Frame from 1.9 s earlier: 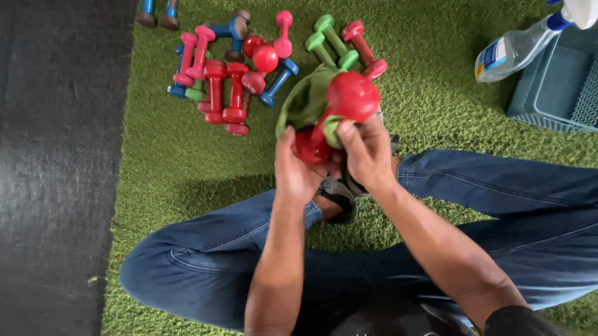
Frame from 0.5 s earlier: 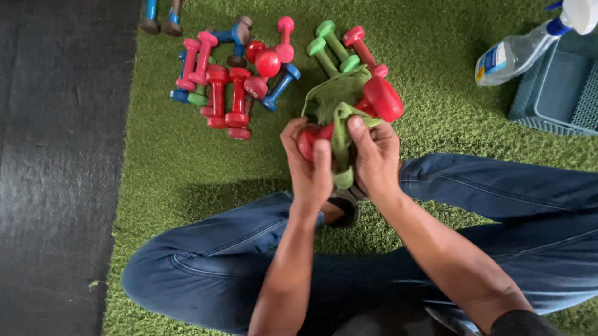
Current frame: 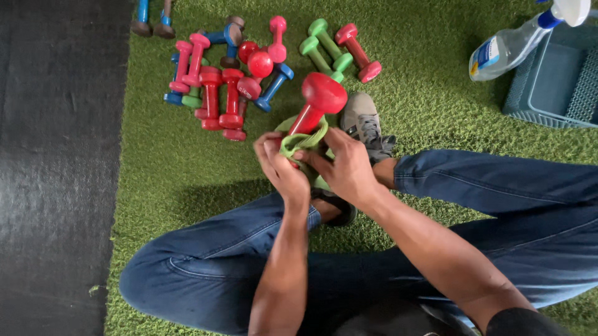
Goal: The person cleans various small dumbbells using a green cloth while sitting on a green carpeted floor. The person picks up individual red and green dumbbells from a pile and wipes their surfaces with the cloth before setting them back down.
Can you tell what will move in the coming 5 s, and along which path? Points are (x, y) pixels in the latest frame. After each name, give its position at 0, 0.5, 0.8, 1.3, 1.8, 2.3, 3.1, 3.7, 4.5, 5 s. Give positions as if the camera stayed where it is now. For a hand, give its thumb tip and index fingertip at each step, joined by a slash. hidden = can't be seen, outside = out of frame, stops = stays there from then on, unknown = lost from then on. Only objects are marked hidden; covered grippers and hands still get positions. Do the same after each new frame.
green cloth: (305, 140) (319, 180) (318, 186) (299, 134) (307, 132) (320, 134) (306, 118) (341, 170) (340, 147) (347, 168)
red dumbbell: (306, 121) (320, 136) (307, 136) (302, 141) (310, 153) (308, 150) (288, 148) (306, 146) (308, 141) (312, 143)
left hand: (270, 147)/(280, 141) (316, 155)/(298, 142) (279, 153)/(271, 140) (297, 151)/(284, 141) (310, 157)/(299, 146) (300, 153)/(291, 144) (269, 155)/(266, 149) (253, 144)/(269, 138) (269, 137)/(288, 145) (267, 149)/(283, 143)
right hand: (298, 159)/(318, 151) (310, 142)/(306, 158) (295, 169)/(304, 181) (313, 163)/(304, 151) (321, 156)/(320, 157) (332, 152)/(327, 149) (315, 146)/(314, 130) (344, 107)/(337, 131) (341, 115)/(326, 105) (353, 116)/(332, 123)

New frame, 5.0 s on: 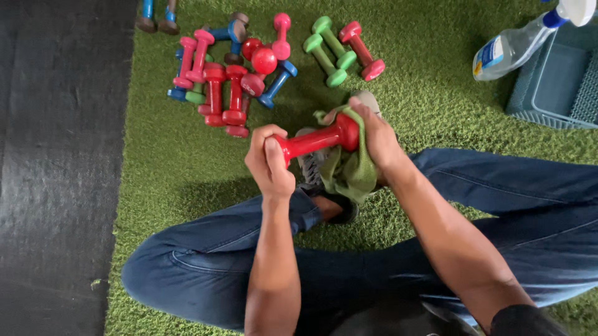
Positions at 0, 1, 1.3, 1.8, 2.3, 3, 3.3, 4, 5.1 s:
green cloth: (349, 166) (338, 134) (308, 192) (323, 129) (339, 176) (344, 168) (337, 167) (303, 134) outside
red dumbbell: (315, 141) (339, 126) (309, 175) (267, 138) (301, 150) (308, 142) (304, 136) (291, 103) outside
left hand: (271, 145)/(287, 141) (258, 127)/(270, 135) (294, 146)/(306, 142) (227, 136)/(232, 140) (278, 140)/(281, 139) (274, 145)/(281, 141) (259, 136)/(272, 134) (253, 131)/(265, 124) outside
right hand: (357, 114)/(336, 122) (337, 117)/(325, 139) (310, 162)/(308, 177) (327, 119)/(320, 112) (332, 121)/(312, 136) (332, 112)/(317, 124) (356, 108)/(342, 126) (289, 125)/(297, 122) outside

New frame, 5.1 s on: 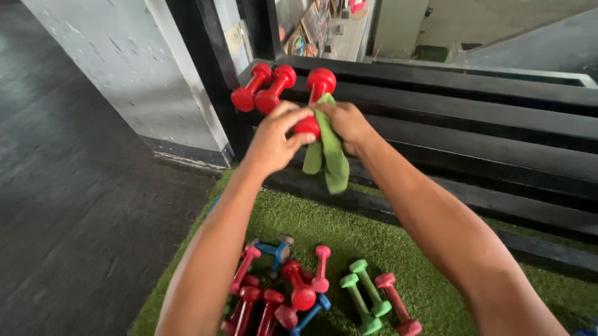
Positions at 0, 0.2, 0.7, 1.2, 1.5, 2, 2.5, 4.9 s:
green cloth: (329, 149) (318, 133) (310, 134) (308, 131) (326, 159) outside outside hidden
red dumbbell: (314, 103) (307, 90) (300, 91) (295, 90) (296, 92) hidden hidden hidden
left hand: (315, 143)/(313, 118) (306, 122)/(305, 98) (297, 115)/(299, 92) (299, 111)/(301, 91) (291, 111)/(298, 94) (285, 217)/(286, 205) outside unknown
right hand: (308, 107)/(310, 117) (303, 91)/(304, 99) (297, 90)/(300, 99) (300, 91)/(299, 97) (325, 143)/(321, 145) (468, 323)/(451, 313) outside unknown

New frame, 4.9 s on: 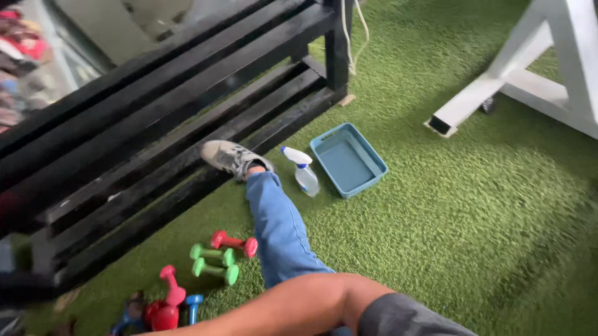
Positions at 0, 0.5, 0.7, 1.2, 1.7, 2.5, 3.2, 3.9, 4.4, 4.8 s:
green cloth: hidden hidden (125, 286) (146, 294) (143, 314) (180, 245) outside outside (171, 320) (160, 317)
red dumbbell: hidden hidden (159, 245) (182, 233) (190, 240) (116, 311) (192, 333) (185, 332) (200, 313) (159, 302)

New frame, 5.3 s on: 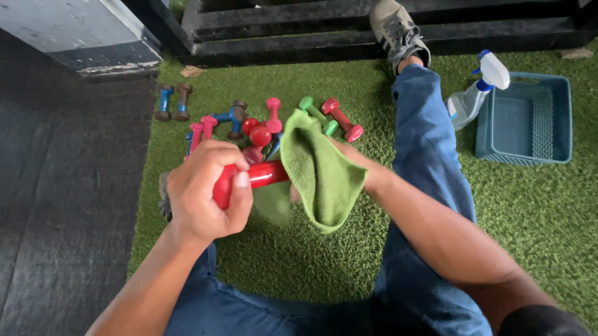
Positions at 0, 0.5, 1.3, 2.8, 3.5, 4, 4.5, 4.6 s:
green cloth: (318, 173) (371, 99) (358, 117) (322, 291) (355, 269) (354, 267) (369, 274) (354, 242)
red dumbbell: (262, 175) (251, 158) (321, 101) (297, 275) (317, 264) (310, 262) (316, 288) (324, 277)
left hand: (248, 176)/(252, 173) (218, 169)/(223, 166) (292, 88)/(298, 91) (273, 271)/(289, 258) (284, 260)/(296, 262) (271, 267)/(285, 268) (268, 303)/(279, 303) (280, 272)/(293, 274)
right hand: (314, 143)/(297, 160) (368, 123)/(354, 109) (392, 90)/(368, 94) (317, 278)/(314, 273) (358, 265)/(353, 262) (366, 304)/(362, 259) (365, 251)/(364, 249) (376, 277)/(371, 250)

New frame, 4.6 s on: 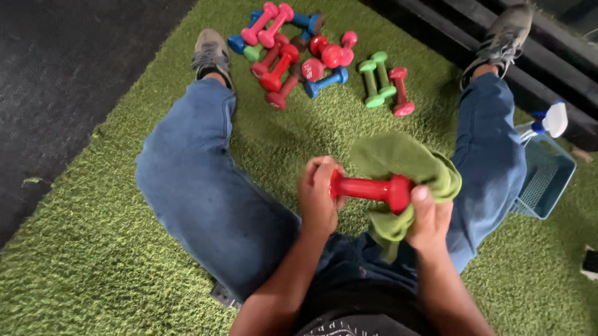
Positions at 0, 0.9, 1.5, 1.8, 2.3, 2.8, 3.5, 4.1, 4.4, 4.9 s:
green cloth: (411, 173) (412, 159) (382, 195) (394, 202) (407, 226) (403, 226) (406, 222) (393, 222) (417, 176) (406, 221)
red dumbbell: (367, 189) (347, 174) (362, 194) (364, 188) (386, 199) (386, 191) (391, 199) (369, 199) (375, 198) (374, 197)
left hand: (329, 165)/(337, 175) (304, 164)/(311, 170) (346, 187)/(347, 190) (330, 166)/(336, 175) (371, 204)/(375, 209) (361, 193)/(357, 173) (362, 196)/(365, 187) (329, 183)/(344, 204) (327, 166)/(340, 187) (322, 176)/(339, 198)
right hand: (413, 209)/(426, 185) (419, 201)/(412, 187) (396, 166)/(385, 190) (422, 180)/(403, 179) (421, 164)/(408, 184) (432, 161)/(421, 174) (442, 175)/(413, 166) (419, 166)/(395, 173) (420, 199)/(424, 193) (438, 182)/(413, 175)

